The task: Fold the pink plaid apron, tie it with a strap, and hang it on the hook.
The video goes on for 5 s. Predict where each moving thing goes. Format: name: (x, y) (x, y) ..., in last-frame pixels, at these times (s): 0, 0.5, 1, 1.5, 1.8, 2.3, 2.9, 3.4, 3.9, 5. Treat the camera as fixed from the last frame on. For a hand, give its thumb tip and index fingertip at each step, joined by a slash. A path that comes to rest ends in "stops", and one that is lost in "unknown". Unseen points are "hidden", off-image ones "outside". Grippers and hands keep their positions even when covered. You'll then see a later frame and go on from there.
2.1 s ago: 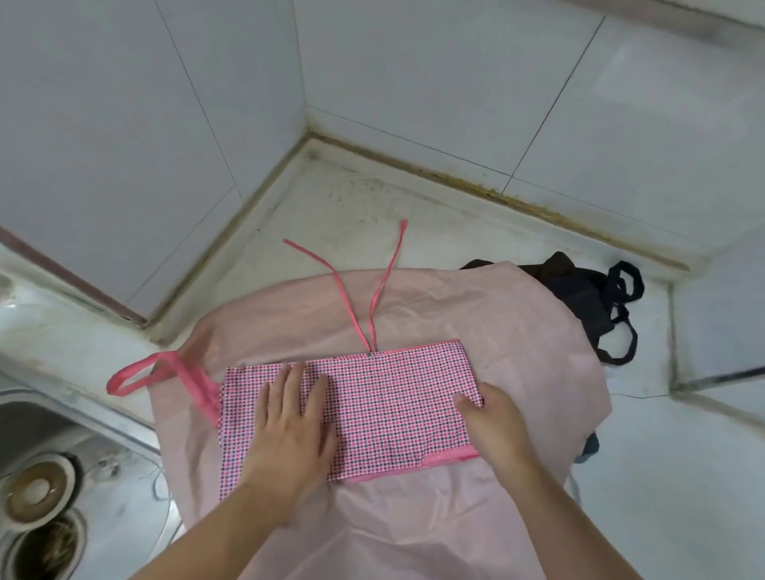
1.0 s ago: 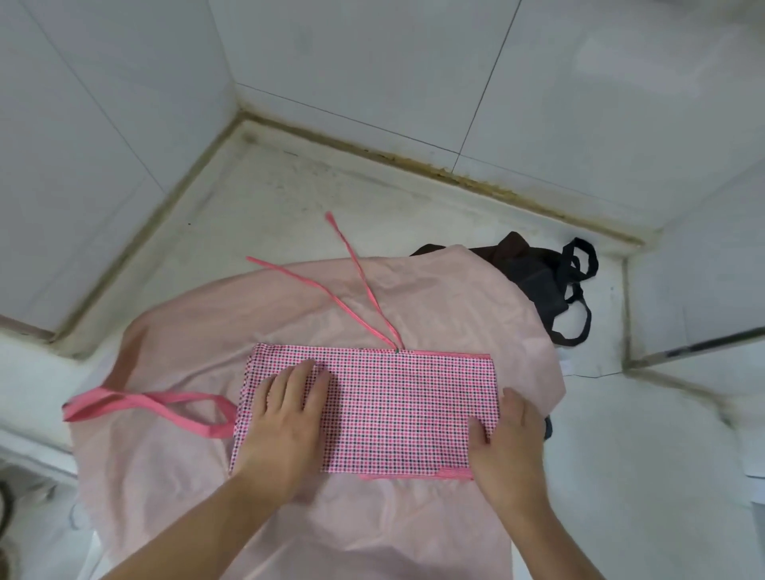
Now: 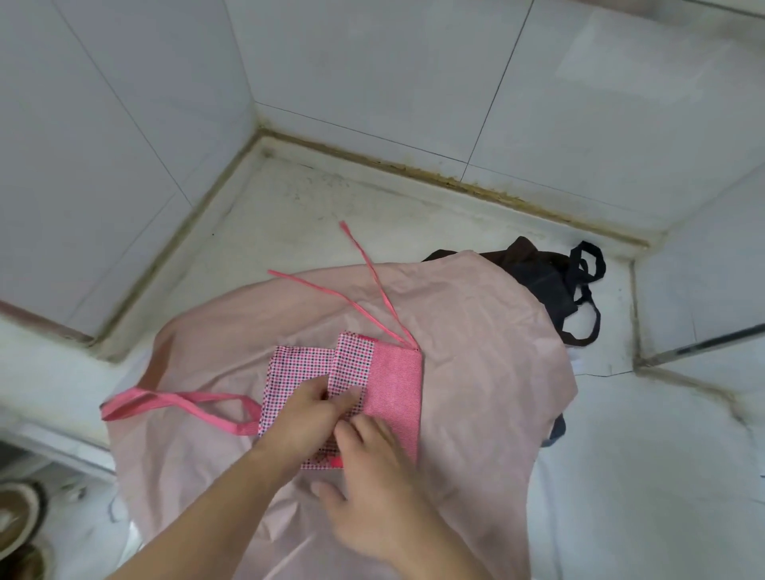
pink plaid apron: (359, 401) (338, 409) (327, 410) (316, 409) (315, 411) (319, 408) (319, 409) (318, 411) (289, 414) (287, 407)
left hand: (360, 387)/(347, 414) (307, 402)/(302, 412) (279, 407)/(268, 408) (280, 407)/(289, 371) (299, 408)/(290, 364) (307, 411)/(300, 369) (328, 461)/(308, 366) (324, 428)/(331, 383) (290, 389)/(291, 389) (268, 408)/(273, 373)
right hand: (323, 468)/(332, 427) (381, 417)/(394, 434) (373, 421)/(388, 441) (349, 417)/(350, 389) (342, 413)/(354, 371) (337, 418)/(356, 369) (349, 425)/(359, 430) (349, 432)/(349, 410) (292, 495)/(295, 433) (278, 493)/(298, 428)

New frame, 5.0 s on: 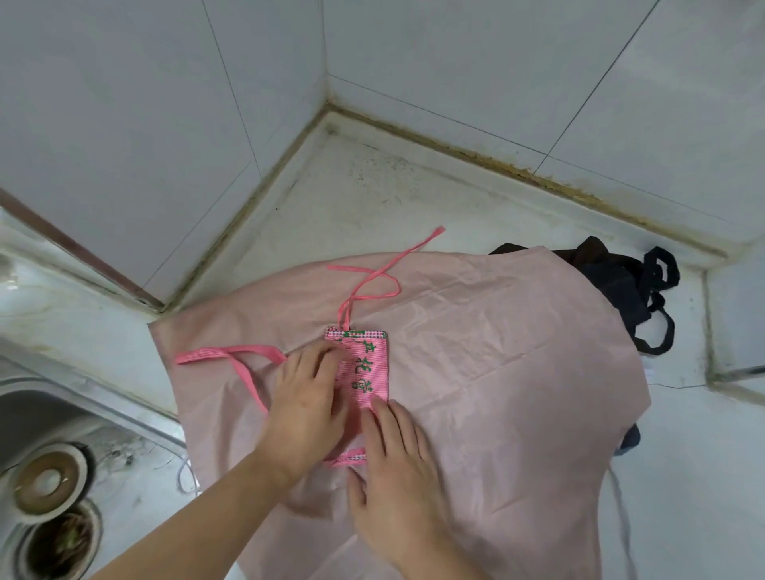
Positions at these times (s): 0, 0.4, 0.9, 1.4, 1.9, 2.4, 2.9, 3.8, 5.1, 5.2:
pink plaid apron: (359, 392) (352, 388) (351, 382) (357, 386) (354, 387) (431, 371) (574, 349) (718, 424) (738, 386) (707, 397)
left hand: (341, 392)/(346, 356) (326, 364)/(326, 381) (324, 393)/(324, 374) (349, 401)/(350, 360) (352, 395)/(342, 346) (419, 373)/(423, 356) (574, 355)/(588, 381) unknown
right hand: (349, 479)/(367, 415) (350, 440)/(344, 423) (335, 436)/(332, 404) (344, 461)/(343, 408) (362, 386)/(360, 381) (453, 377)/(439, 355) (584, 347)/(567, 307) (740, 357)/(723, 299) unknown

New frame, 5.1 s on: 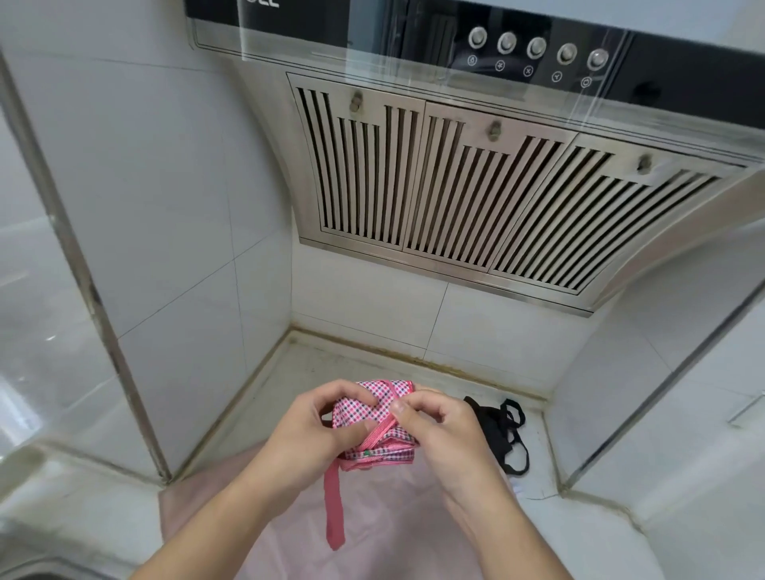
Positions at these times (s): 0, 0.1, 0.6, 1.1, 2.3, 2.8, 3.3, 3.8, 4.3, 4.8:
pink plaid apron: (375, 425) (375, 428) (389, 452) (345, 390) (382, 450) (386, 446) (384, 456) (373, 420) (354, 398) (340, 391)
left hand: (373, 423)/(375, 405) (369, 430)/(375, 411) (390, 444)/(383, 450) (339, 381)/(335, 389) (380, 443)/(375, 440) (378, 442)/(378, 442) (380, 450)/(370, 401) (369, 418)/(370, 397) (353, 395)/(344, 376) (336, 390)/(327, 375)
right hand: (387, 401)/(387, 412) (383, 402)/(390, 414) (403, 391)/(400, 401) (425, 429)/(427, 447) (410, 388)/(410, 411) (446, 401)/(449, 394) (416, 394)/(382, 411) (373, 428)/(373, 409) (376, 455)/(365, 474) (376, 483)/(382, 519)

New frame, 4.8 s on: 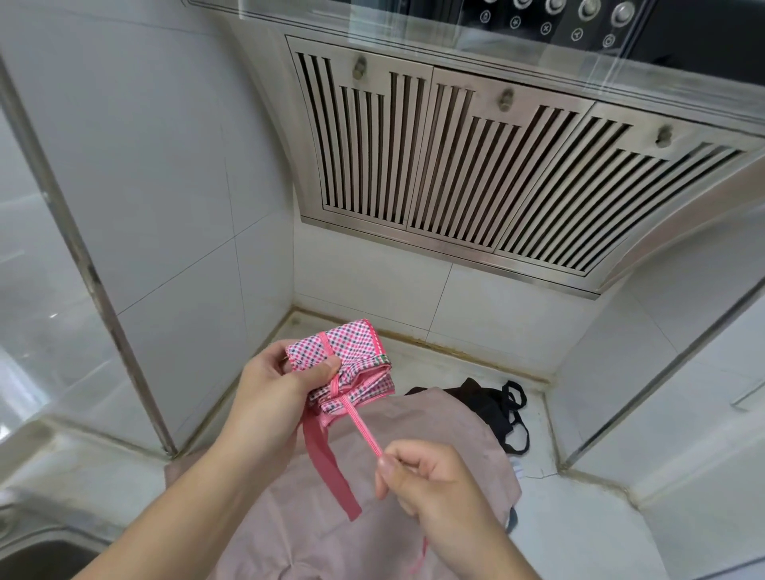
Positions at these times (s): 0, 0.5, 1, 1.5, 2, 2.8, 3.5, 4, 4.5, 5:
pink plaid apron: (342, 368) (387, 443) (374, 394) (417, 350) (431, 331) (412, 351) (424, 338) (430, 339) (419, 345) (404, 356)
left hand: (338, 367)/(329, 353) (385, 434)/(377, 420) (373, 385)/(362, 376) (358, 386)/(376, 412) (415, 524)/(409, 531) (387, 385)/(387, 397) (359, 401)/(353, 377) (371, 416)/(376, 427) (384, 385)/(399, 372) (401, 399)/(407, 366)
right hand: (377, 460)/(383, 494) (419, 366)/(422, 397) (392, 410)/(396, 427) (430, 366)/(444, 391) (443, 349)/(446, 366) (428, 369)/(430, 388) (437, 357)/(441, 380) (442, 360)/(446, 381) (431, 367)/(435, 388) (419, 376)/(427, 401)

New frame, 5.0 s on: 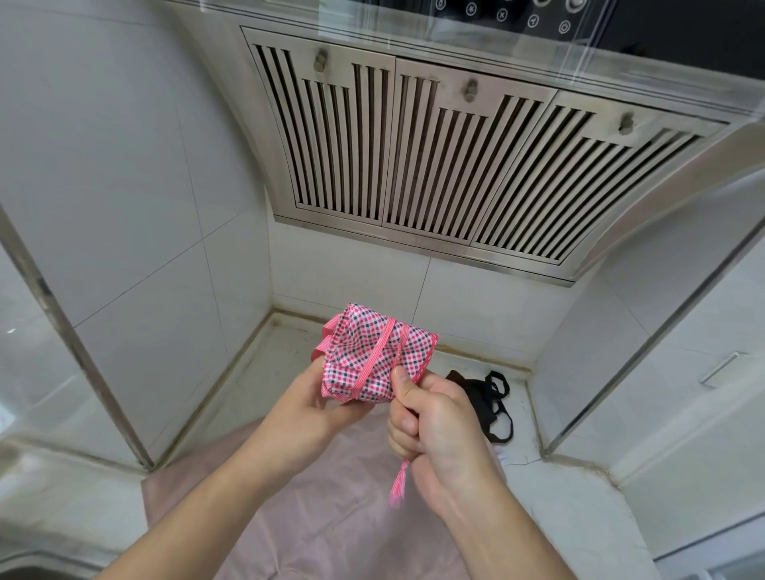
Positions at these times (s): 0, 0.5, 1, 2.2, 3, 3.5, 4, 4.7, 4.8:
pink plaid apron: (377, 355) (371, 361) (383, 375) (372, 433) (350, 505) (353, 498) (346, 499) stops
left hand: (375, 398)/(380, 365) (340, 395)/(356, 413) (396, 418)/(404, 437) (375, 405)/(383, 394) (344, 499)/(351, 487) (343, 484)/(344, 487) stops
right hand: (392, 374)/(401, 399) (388, 379)/(401, 404) (401, 390)/(395, 400) (394, 401)/(399, 418) (361, 496)/(358, 496) (362, 504)/(355, 506) (349, 502)/(352, 494) (351, 501)/(361, 499) (359, 502)/(363, 499)

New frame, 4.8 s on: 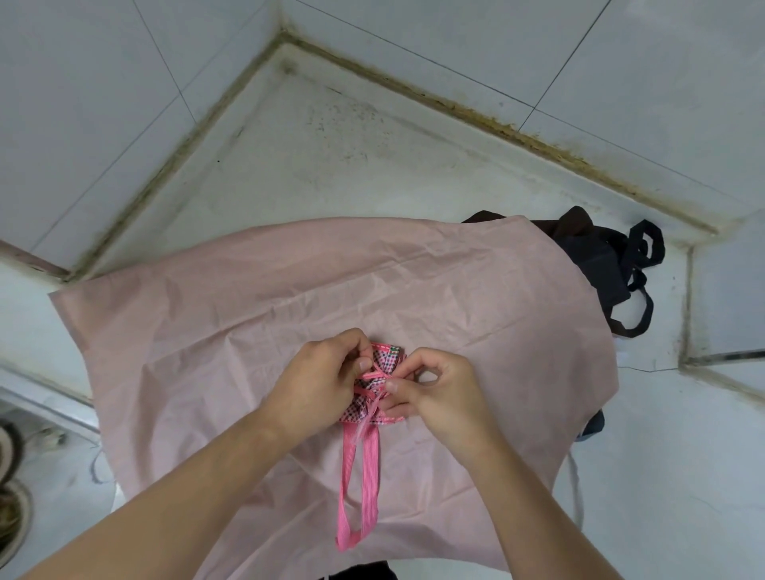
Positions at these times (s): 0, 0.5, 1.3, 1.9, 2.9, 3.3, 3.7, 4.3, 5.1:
pink plaid apron: (373, 385) (382, 388) (390, 377) (389, 377) (391, 376) (407, 385) (395, 377) (393, 393) (388, 397)
left hand: (364, 359)/(364, 367) (364, 365)/(370, 373) (357, 366)/(365, 372) (318, 369)/(332, 368) (373, 379)/(364, 392) (400, 379)/(406, 386) (398, 380)/(394, 386) (387, 379)/(394, 392) (388, 364)/(383, 385)
right hand: (390, 388)/(397, 386) (403, 373)/(401, 384) (436, 360)/(421, 376) (463, 387)/(473, 383) (430, 375)/(440, 393) (434, 382)/(446, 406) (423, 373)/(438, 399) (414, 365)/(419, 377) (406, 377)/(398, 368)

